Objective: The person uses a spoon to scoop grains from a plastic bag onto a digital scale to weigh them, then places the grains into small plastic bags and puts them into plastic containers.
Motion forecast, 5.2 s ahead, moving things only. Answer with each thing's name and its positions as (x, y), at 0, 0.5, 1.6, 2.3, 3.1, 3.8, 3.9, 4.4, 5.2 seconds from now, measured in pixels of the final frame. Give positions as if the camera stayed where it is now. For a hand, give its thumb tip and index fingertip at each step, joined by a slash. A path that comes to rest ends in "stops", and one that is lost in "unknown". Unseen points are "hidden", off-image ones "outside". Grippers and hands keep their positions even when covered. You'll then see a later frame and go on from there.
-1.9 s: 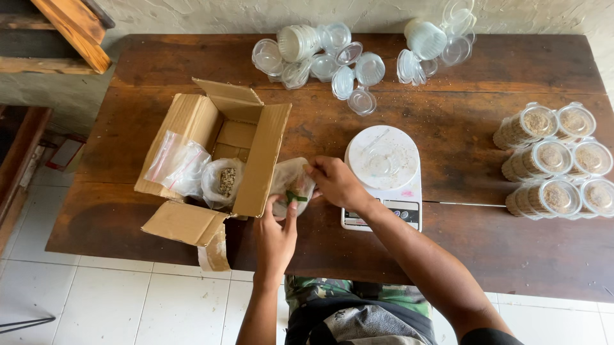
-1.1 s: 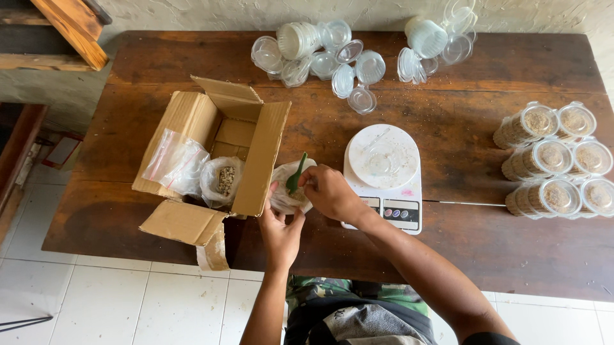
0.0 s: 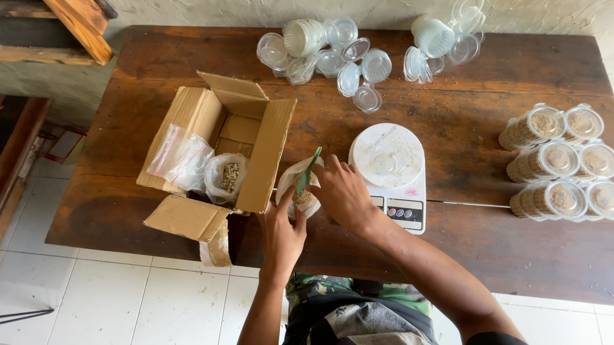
green plastic spoon: (308, 172) (300, 184) hidden hidden (313, 177) (314, 178) (314, 179) (315, 180) (325, 180)
left hand: (297, 207)/(297, 183) (308, 192)/(283, 163) (301, 210)/(296, 205) (310, 210)/(304, 204) (308, 204)/(299, 199) (305, 203)/(295, 199) (303, 204)/(293, 200) (304, 210)/(281, 204) (327, 225)/(310, 233)
right hand: (312, 189)/(317, 172) (312, 175)/(309, 176) (321, 174)/(321, 178) (321, 178)/(318, 180) (322, 178)/(321, 167) (324, 173)/(321, 170) (324, 176)/(321, 170) (324, 177)/(325, 168) (334, 173)/(342, 167)

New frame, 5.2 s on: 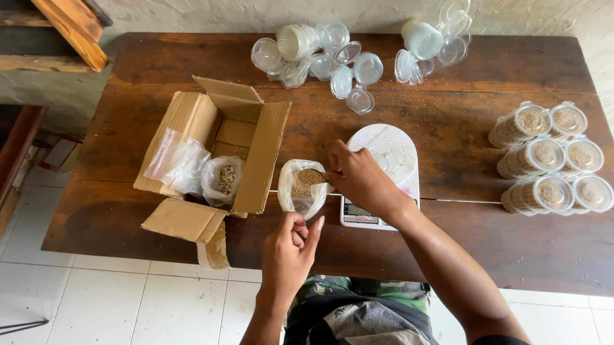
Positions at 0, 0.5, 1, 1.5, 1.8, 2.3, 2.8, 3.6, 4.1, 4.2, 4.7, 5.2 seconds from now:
green plastic spoon: (319, 176) (371, 151) (411, 152) (400, 153) (394, 146) (399, 151) (396, 150) (407, 151) (384, 175) (362, 183) (302, 172) (301, 182)
left hand: (323, 224)/(307, 232) (359, 220)/(350, 208) (383, 191)/(383, 152) (385, 179)/(379, 144) (385, 177)/(380, 147) (381, 184)/(377, 153) (380, 185)/(378, 154) (354, 203)/(356, 180) (321, 225)/(287, 192) (311, 222)/(271, 188) (302, 204)/(275, 175) (292, 197)/(270, 164)
right hand: (329, 173)/(337, 167) (384, 149)/(395, 137) (424, 153)/(435, 139) (408, 156)/(412, 141) (408, 142)/(405, 147) (402, 153)/(409, 165) (402, 147)/(409, 160) (417, 155)/(424, 149) (392, 179)/(403, 176) (369, 186)/(381, 185) (317, 168)/(319, 181) (310, 175)/(314, 184)

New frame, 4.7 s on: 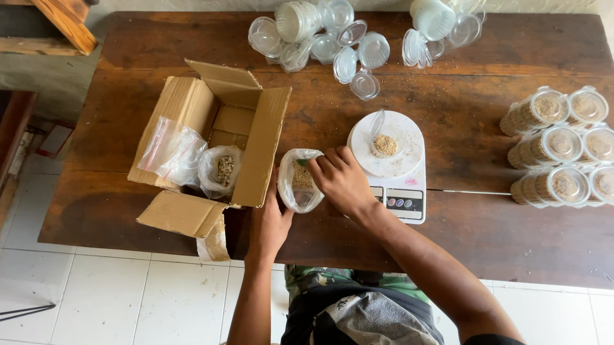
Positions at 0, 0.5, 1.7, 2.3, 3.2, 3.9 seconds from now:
green plastic spoon: (303, 163) (303, 173) (315, 174) (315, 172) (353, 172) (417, 148)
left hand: (303, 196)/(275, 166) (293, 189)/(270, 154) (305, 192)/(276, 162) (305, 191)/(277, 163) (306, 192)/(281, 167) (308, 193)/(284, 164)
right hand: (319, 158)/(321, 172) (311, 165)/(316, 174) (325, 174)/(327, 161) (327, 173)/(331, 162) (369, 175)/(382, 157) (435, 152)/(452, 136)

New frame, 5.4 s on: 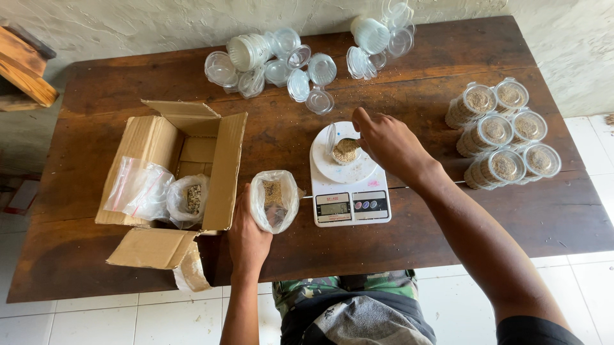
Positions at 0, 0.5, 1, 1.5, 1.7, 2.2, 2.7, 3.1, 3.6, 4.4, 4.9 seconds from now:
green plastic spoon: (353, 145) (347, 137) (348, 146) (355, 141) (362, 145) (302, 188) (289, 190) (279, 193) (279, 205) (287, 194) (287, 192)
left hand: (277, 207)/(249, 186) (276, 207)/(249, 186) (276, 207)/(249, 186) (276, 207)/(249, 185) (276, 211)/(248, 185) (280, 221)/(248, 184) (288, 226)/(248, 185) stops
right hand: (365, 145)/(360, 129) (362, 129)/(358, 134) (360, 137)/(354, 141) (367, 135)/(358, 130) (376, 142)/(366, 131) (313, 179)/(307, 178) (280, 183)/(284, 188) (288, 182)/(287, 188) (286, 201)/(282, 193) (299, 188)/(298, 179) (299, 188)/(301, 177)

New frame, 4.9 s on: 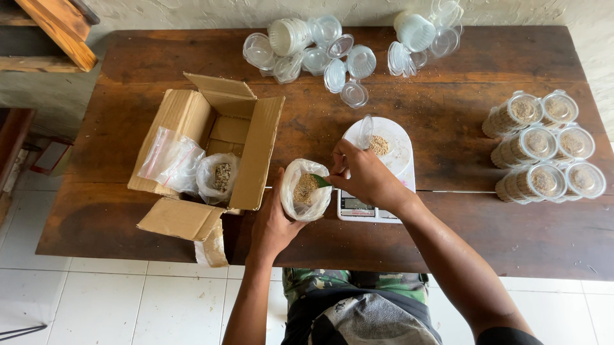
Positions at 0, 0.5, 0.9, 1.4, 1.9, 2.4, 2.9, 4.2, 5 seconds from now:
green plastic spoon: (319, 181) (322, 177) (340, 166) (389, 147) (401, 142) (392, 140) (396, 137) (396, 133) (393, 143)
right hand: (332, 179)/(335, 167) (334, 177)/(341, 163) (358, 165)/(371, 148) (408, 152)/(427, 133) (418, 145)/(437, 130) (406, 140)/(414, 125) (409, 141)/(414, 127) (411, 127)/(414, 139) (408, 130)/(410, 145)

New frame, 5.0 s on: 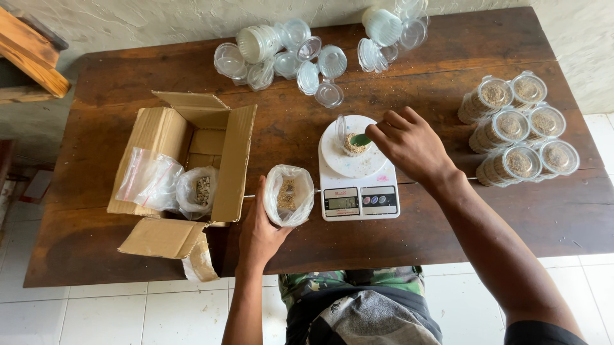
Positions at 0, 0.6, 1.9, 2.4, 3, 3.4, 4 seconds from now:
green plastic spoon: (364, 139) (377, 127) (285, 181) (287, 195) (294, 188) stops
left hand: (300, 222)/(261, 177) (299, 224)/(250, 179) (291, 217)/(256, 175) (284, 217)/(254, 175) (289, 220)/(254, 178) (293, 219)/(254, 178) (296, 218)/(254, 176)
right hand: (377, 125)/(381, 139) (386, 126)/(395, 128) (294, 178)/(297, 183) (292, 189)/(293, 190) (304, 186)/(304, 177) (309, 185)/(307, 175) (307, 183)/(309, 172)

